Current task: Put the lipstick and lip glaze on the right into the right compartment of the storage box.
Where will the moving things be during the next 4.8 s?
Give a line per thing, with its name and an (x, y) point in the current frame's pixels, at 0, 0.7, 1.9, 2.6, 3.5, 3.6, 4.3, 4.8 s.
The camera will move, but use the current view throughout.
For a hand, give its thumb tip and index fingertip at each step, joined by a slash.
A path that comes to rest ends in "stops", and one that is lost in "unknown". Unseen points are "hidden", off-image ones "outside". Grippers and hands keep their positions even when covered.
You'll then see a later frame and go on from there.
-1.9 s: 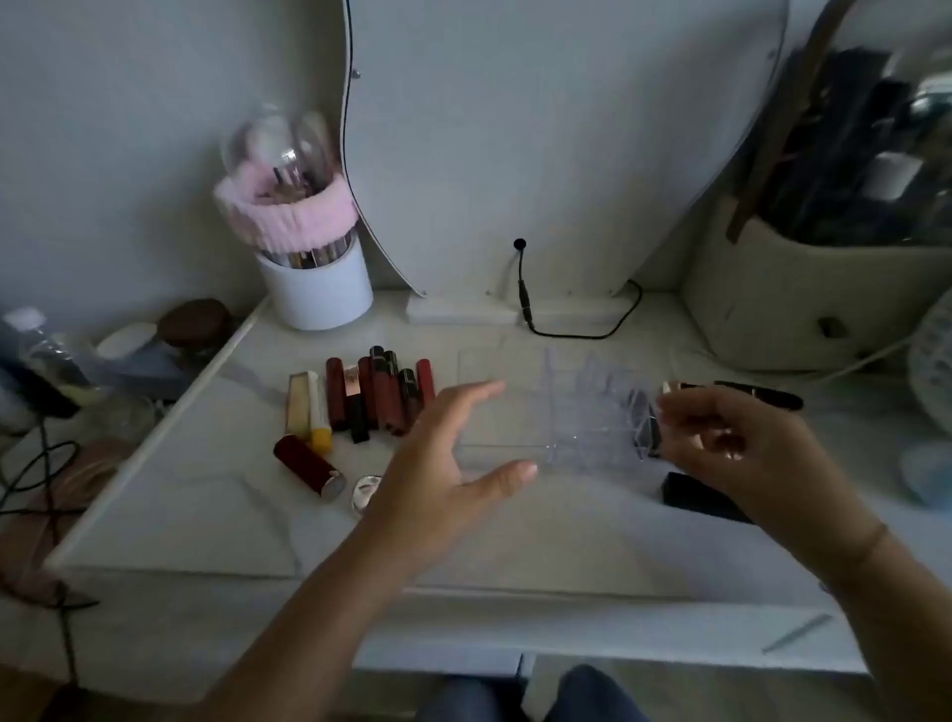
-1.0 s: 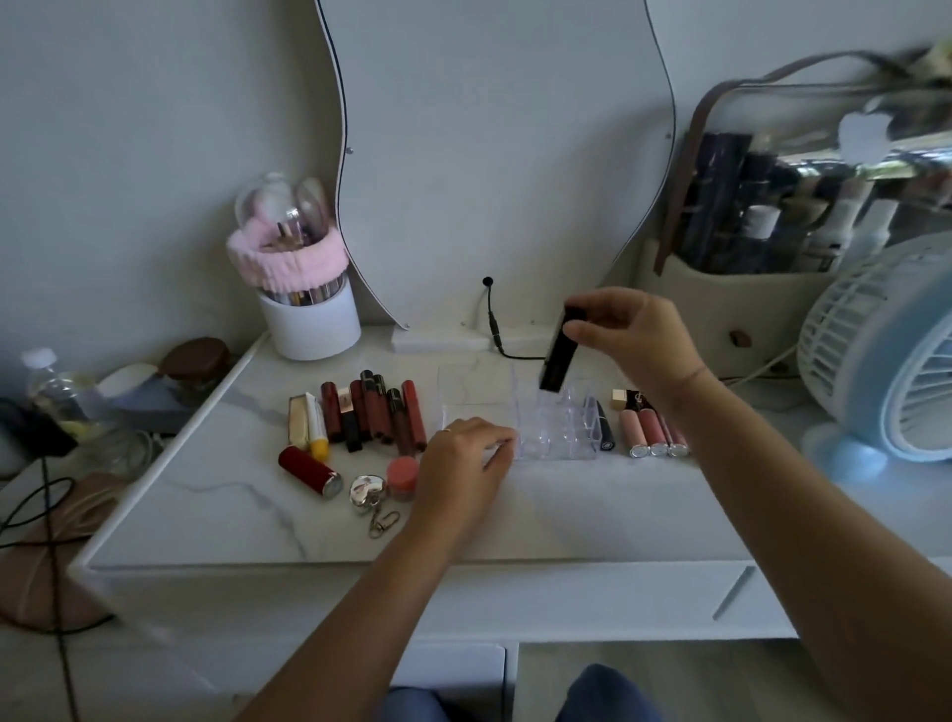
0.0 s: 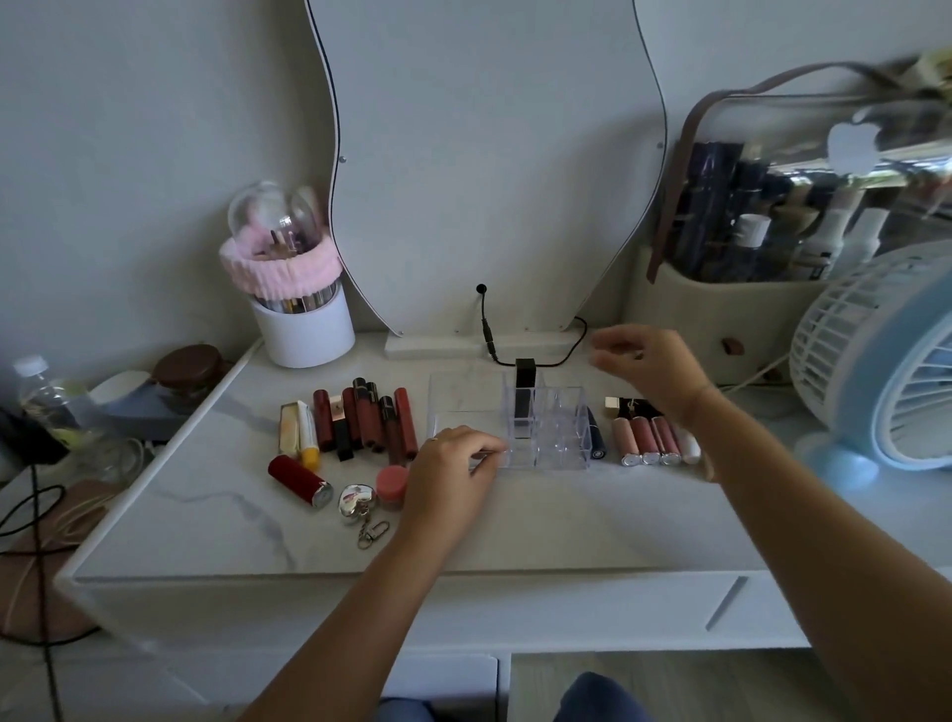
long black rounded lip tube: (680, 400) (680, 394) (533, 377) stops
beige and gold lip tube: (708, 464) (708, 464) (708, 464) (708, 464) (718, 454) (724, 454) (625, 340) (568, 371)
right hand: (589, 356)/(588, 339) (673, 397)/(669, 383) (529, 371)/(515, 350) (633, 361)/(630, 347) (685, 412)/(691, 420) (693, 411)/(694, 420) (635, 312)/(632, 289) (572, 351)/(565, 329)

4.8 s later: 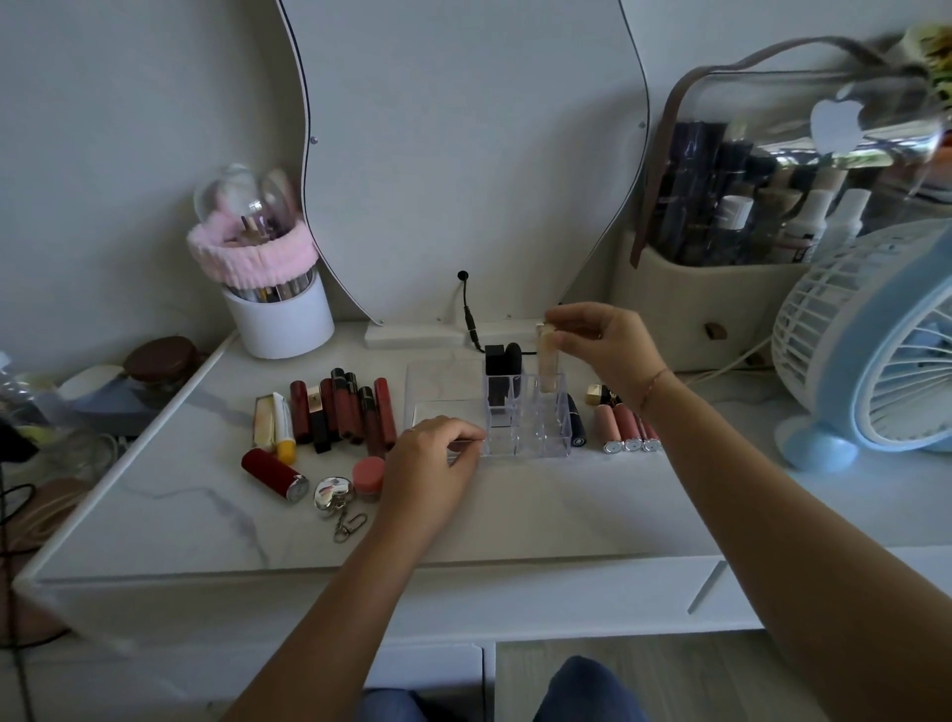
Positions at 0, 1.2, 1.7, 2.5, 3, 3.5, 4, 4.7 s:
beige and gold lip tube: (547, 357) (550, 377) stops
black bullet-shaped lipstick: (576, 423) (577, 414) (588, 393) (497, 395) (502, 388) stops
right hand: (553, 338)/(546, 315) (576, 435)/(560, 381) (587, 376)/(576, 360) (495, 373)/(491, 354) (609, 437)/(600, 402) (604, 439)/(594, 401) (597, 446)/(591, 404) (601, 439)/(598, 398)

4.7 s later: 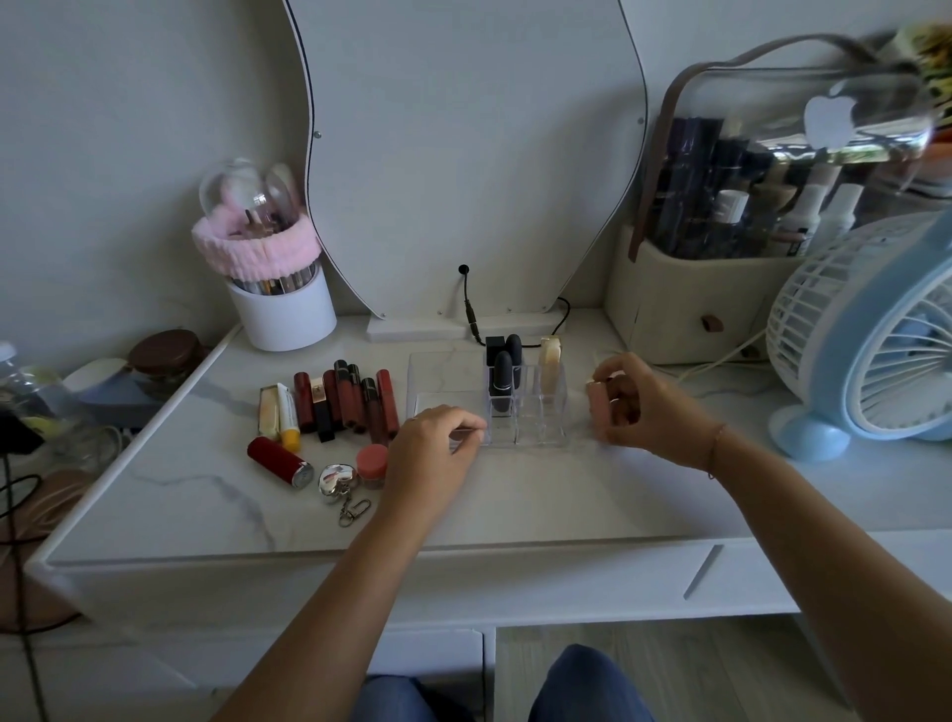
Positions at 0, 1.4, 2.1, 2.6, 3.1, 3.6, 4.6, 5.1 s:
peach lip glaze with silver end: (599, 409) (503, 416) stops
black lipstick with gold end: hidden hidden (602, 379) (557, 350) (528, 386) stops
white lip tube: (667, 420) (667, 420) (667, 420) (667, 420) (667, 420) (667, 420) (660, 406) (663, 389)
right hand: (599, 427)/(596, 387) (562, 383)/(563, 364) (593, 385)/(583, 373) (563, 333)/(561, 311) (527, 369)/(522, 351) (649, 403)/(643, 372) (662, 436)/(632, 381) (662, 396)/(653, 373)

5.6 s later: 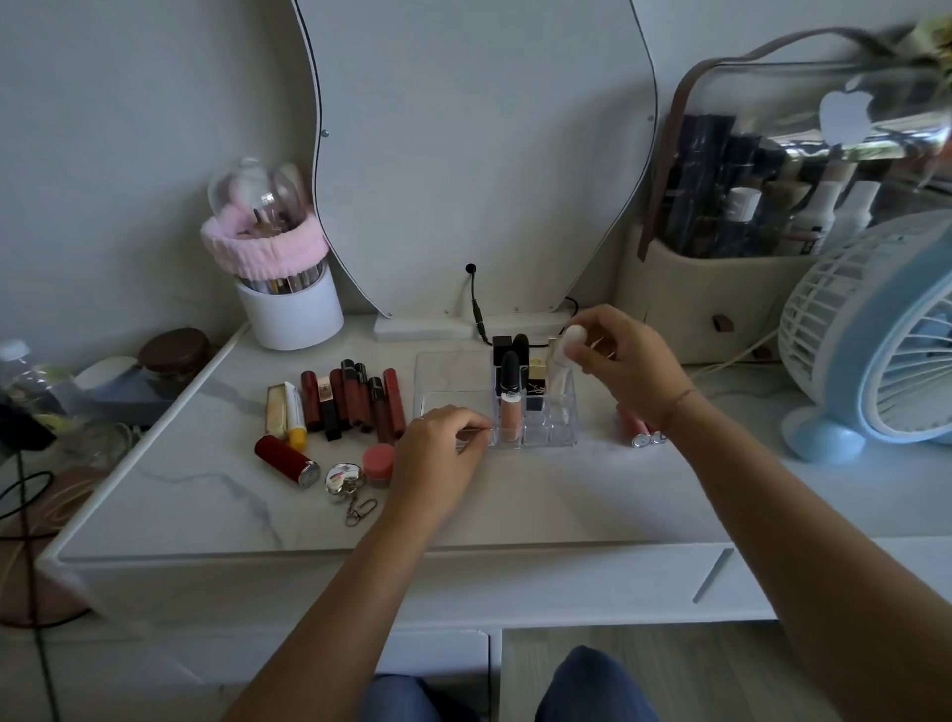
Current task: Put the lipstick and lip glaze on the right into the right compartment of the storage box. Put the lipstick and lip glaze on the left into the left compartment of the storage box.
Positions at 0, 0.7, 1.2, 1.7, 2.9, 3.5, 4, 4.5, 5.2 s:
white lip tube: (562, 354) (560, 377) stops
rose lip glaze with silver end: (632, 427) (632, 427) (620, 410) (606, 377) (538, 415) stops
rose lip glaze with silver end: (654, 432) (654, 432) (654, 432) (654, 432) (654, 432) (646, 414) (564, 397) (564, 411) (564, 411)
left hand: (482, 430)/(490, 421) (484, 430)/(490, 424) (484, 431)/(490, 424) (485, 430)/(491, 423) (483, 430)/(490, 424) (485, 430)/(491, 422) (481, 431)/(489, 422) (485, 426)/(489, 414) (354, 356)/(337, 356)
right hand: (566, 342)/(568, 332) (625, 422)/(607, 377) (619, 438)/(609, 385) (600, 399)/(601, 360) (606, 374)/(611, 361) (628, 400)/(635, 391) (566, 390)/(568, 368) (557, 408)/(581, 368) (547, 428)/(580, 365)

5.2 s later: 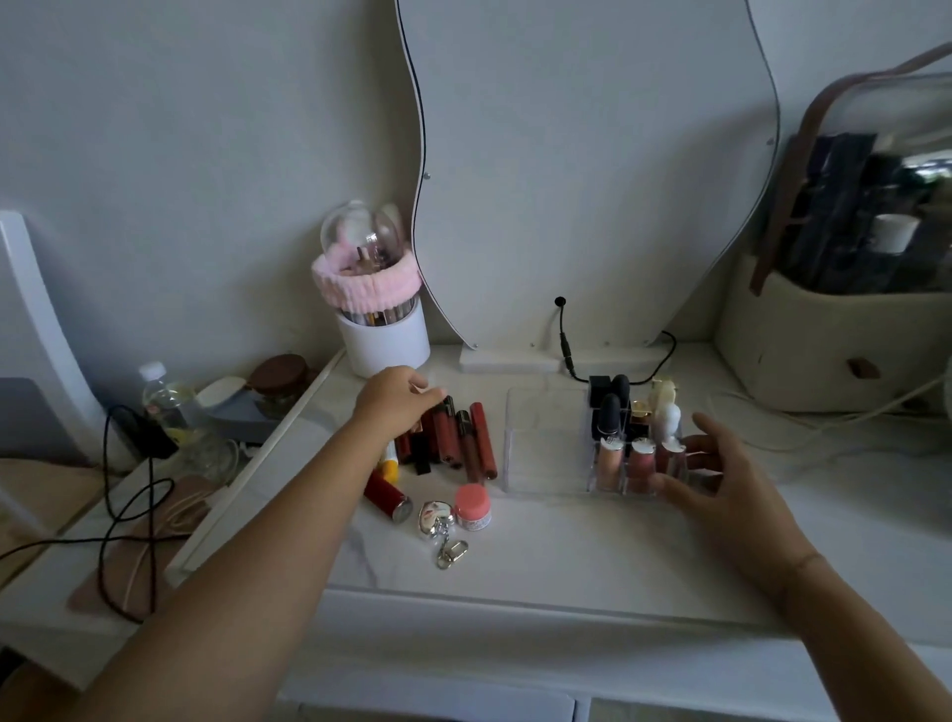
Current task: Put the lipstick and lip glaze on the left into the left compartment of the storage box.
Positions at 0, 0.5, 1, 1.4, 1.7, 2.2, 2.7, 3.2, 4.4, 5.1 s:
red lip glaze with black cap: (442, 432) (442, 432) (442, 432) (438, 417) (455, 371) (522, 389) (517, 391) (533, 392) stops
red lip glaze with black cap: (452, 432) (452, 432) (452, 432) (452, 432) (452, 432) (452, 432) (452, 432) (452, 432) (463, 365) (517, 389)
left hand: (443, 389)/(426, 388) (470, 393)/(444, 397) (462, 438)/(441, 381) (452, 396)/(445, 361) (457, 326)/(457, 303) (527, 362)/(533, 336) (525, 365)/(527, 334) (462, 373)/(454, 376) (448, 318)/(456, 306) (539, 354)/(543, 338)

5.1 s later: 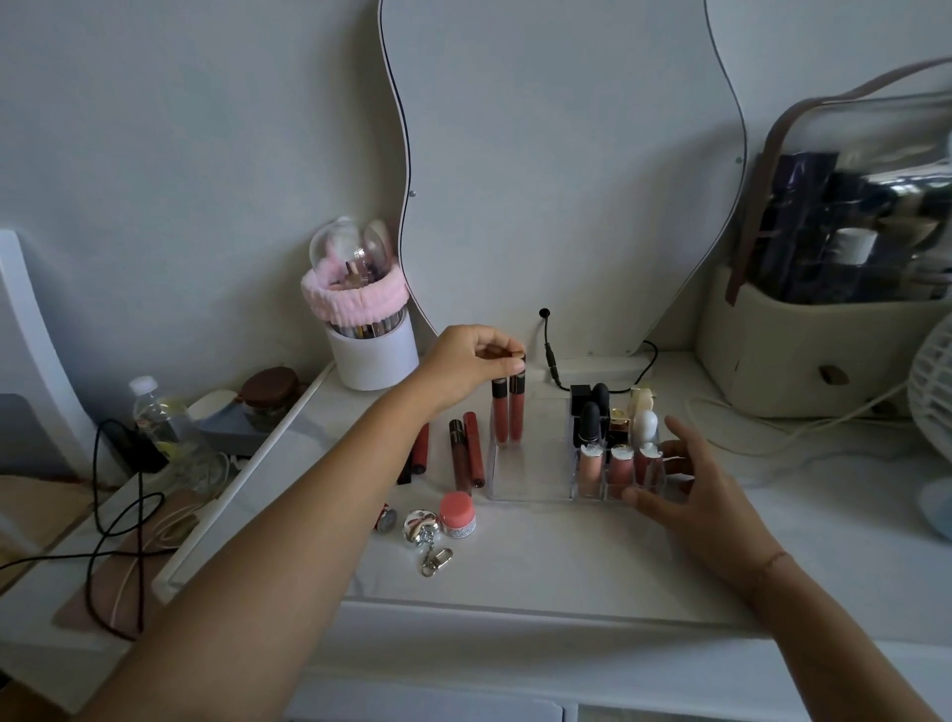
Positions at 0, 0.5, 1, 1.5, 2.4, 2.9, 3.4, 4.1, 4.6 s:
dark red lip tube: (419, 450) (419, 450) (421, 443) (446, 399) (530, 404) stops
black and rose-gold slim lipstick: (406, 469) (406, 469) (406, 469) (406, 469) hidden hidden (406, 451) stops
left hand: (521, 364)/(524, 349) (512, 357)/(511, 341) (446, 419)/(427, 414) (446, 356)/(442, 342) (539, 380)/(546, 351) (539, 376)/(537, 350) (426, 415)/(411, 419) (423, 412)/(412, 410) (408, 414)/(415, 403)

